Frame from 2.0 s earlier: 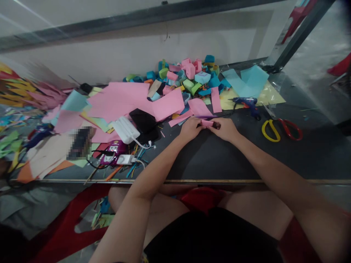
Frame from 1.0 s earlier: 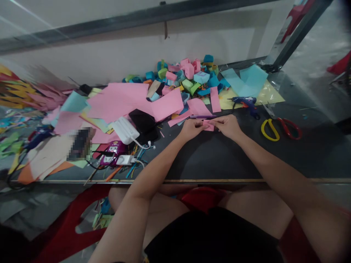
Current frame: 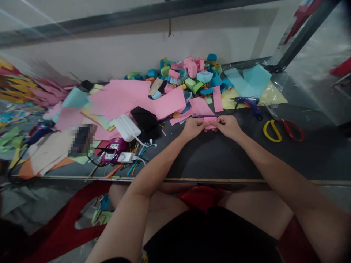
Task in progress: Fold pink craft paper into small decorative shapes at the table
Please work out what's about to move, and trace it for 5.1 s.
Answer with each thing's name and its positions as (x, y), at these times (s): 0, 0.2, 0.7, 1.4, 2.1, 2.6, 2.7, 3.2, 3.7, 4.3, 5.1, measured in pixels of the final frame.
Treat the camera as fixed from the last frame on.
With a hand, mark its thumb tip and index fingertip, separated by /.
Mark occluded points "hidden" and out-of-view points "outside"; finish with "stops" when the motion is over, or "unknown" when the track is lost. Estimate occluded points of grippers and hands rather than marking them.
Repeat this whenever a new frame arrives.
small folded pink paper: (211, 123) (210, 123) (210, 123) (211, 128) (212, 129) (212, 130) (212, 131) (212, 127) (211, 121) (211, 122) (211, 118)
left hand: (211, 122)/(205, 130) (210, 121)/(206, 128) (213, 126)/(208, 131) (214, 125)/(208, 133) (211, 122)/(202, 132) (209, 124)/(203, 132) (209, 124)/(204, 133) (209, 121)/(204, 129) (209, 122)/(210, 122) (208, 123)/(211, 123) (206, 119)/(208, 119)
right hand: (208, 120)/(216, 127) (208, 120)/(215, 126) (208, 123)/(212, 131) (208, 121)/(215, 135) (209, 121)/(213, 130) (209, 123)/(217, 132) (209, 123)/(217, 132) (211, 119)/(214, 128) (216, 121)/(216, 119) (216, 123)/(217, 122) (214, 120)/(218, 112)

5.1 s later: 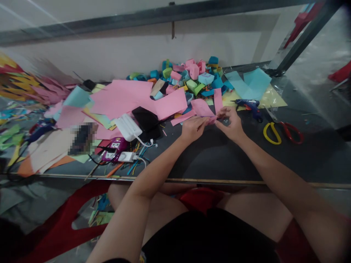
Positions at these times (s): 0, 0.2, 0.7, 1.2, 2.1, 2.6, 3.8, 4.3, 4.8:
small folded pink paper: (212, 120) (212, 120) (212, 120) (214, 123) (210, 121) (213, 121) (212, 119) (203, 122) (205, 124)
left hand: (207, 121)/(209, 120) (208, 120)/(209, 117) (210, 121)/(209, 121) (210, 123)/(212, 124) (204, 115)/(203, 117) (212, 127)/(212, 117) (206, 117)/(208, 117) (198, 111)/(200, 115) (203, 115)/(202, 116)
right hand: (215, 121)/(219, 113) (214, 119)/(217, 114) (215, 121)/(214, 119) (216, 125)/(216, 120) (217, 122)/(216, 115) (212, 119)/(216, 124) (215, 117)/(221, 123) (205, 126)/(216, 128) (207, 125)/(212, 126)

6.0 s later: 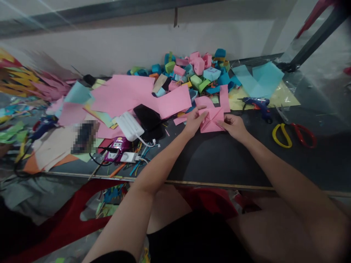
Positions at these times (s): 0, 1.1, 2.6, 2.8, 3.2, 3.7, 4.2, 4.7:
left hand: (208, 111)/(206, 107) (202, 106)/(205, 106) (211, 115)/(206, 107) (213, 116)/(207, 108) (214, 115)/(204, 121) (216, 117)/(202, 125) (218, 122)/(212, 113) (216, 120)/(209, 111)
right hand: (214, 122)/(219, 125) (215, 121)/(220, 124) (220, 116)/(223, 122) (220, 116)/(222, 123) (217, 121)/(218, 122) (217, 121)/(218, 124) (220, 118)/(220, 122) (223, 117)/(223, 124)

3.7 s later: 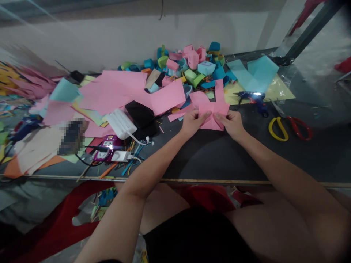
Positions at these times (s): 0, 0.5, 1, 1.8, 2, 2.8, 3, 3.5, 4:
left hand: (211, 111)/(198, 121) (214, 116)/(208, 108) (212, 114)/(205, 106) (213, 115)/(202, 102) (213, 115)/(203, 102) (213, 118)/(205, 105) (214, 119)/(206, 105) (213, 117)/(207, 105) (210, 112)/(201, 103)
right hand: (212, 115)/(215, 119) (215, 112)/(216, 117) (218, 111)/(220, 119) (219, 109)/(222, 120) (218, 110)/(222, 120) (215, 113)/(216, 116) (213, 115)/(216, 117) (214, 114)/(217, 118) (214, 115)/(221, 122)

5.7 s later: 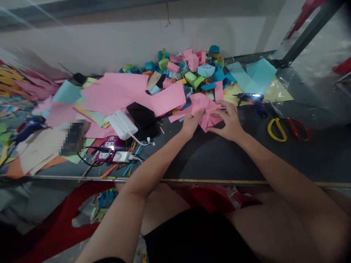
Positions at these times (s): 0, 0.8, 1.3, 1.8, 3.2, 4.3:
small folded pink paper: (207, 115) (206, 114) (203, 116) (206, 115) (215, 122) (212, 121)
left hand: (204, 107)/(201, 115) (204, 108)/(201, 114) (198, 104)/(195, 108) (196, 110)/(192, 103) (210, 130)/(212, 128) (206, 130)/(206, 130)
right hand: (206, 128)/(209, 112) (207, 124)/(211, 122) (212, 123)/(211, 127) (223, 120)/(218, 123) (228, 121)/(221, 123) (216, 132)/(213, 128)

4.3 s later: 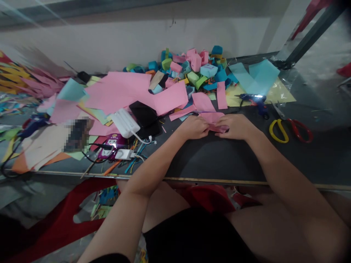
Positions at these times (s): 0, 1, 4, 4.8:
small folded pink paper: (213, 121) (213, 120) (205, 122) (208, 122)

